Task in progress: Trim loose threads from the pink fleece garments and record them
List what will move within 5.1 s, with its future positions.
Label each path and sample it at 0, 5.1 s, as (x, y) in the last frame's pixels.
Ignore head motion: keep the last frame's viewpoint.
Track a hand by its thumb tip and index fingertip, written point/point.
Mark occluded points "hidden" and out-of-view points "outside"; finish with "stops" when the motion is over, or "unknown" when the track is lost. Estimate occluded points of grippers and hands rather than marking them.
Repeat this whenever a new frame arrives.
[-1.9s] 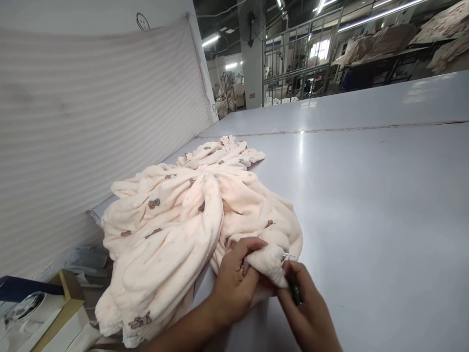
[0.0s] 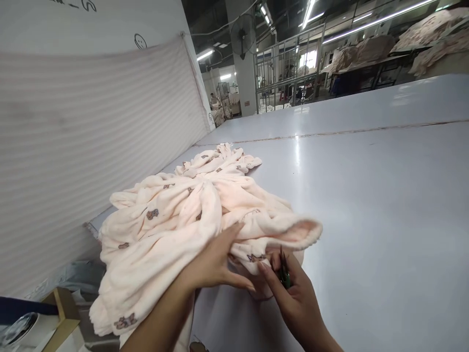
pink fleece garment: (264, 227) (202, 281)
left hand: (253, 275)/(246, 227) (280, 268)/(277, 260)

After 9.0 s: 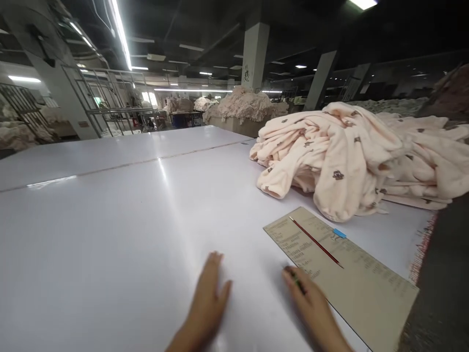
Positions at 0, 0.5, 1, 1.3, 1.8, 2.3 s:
green thread snips: (298, 282) (336, 246) stops
red pencil: (317, 242) (317, 242) (376, 285) (370, 277) (368, 276) (372, 278)
left hand: (222, 281)/(217, 259) (362, 340)/(354, 305) (348, 320)/(350, 301) (352, 324)/(349, 303) (354, 311)/(347, 299) (353, 315)/(347, 301)
right hand: (284, 275)/(284, 271) (326, 248)/(329, 246) (331, 258)/(332, 267) (326, 259)/(338, 278) (325, 259)/(338, 278) (330, 258)/(339, 277)

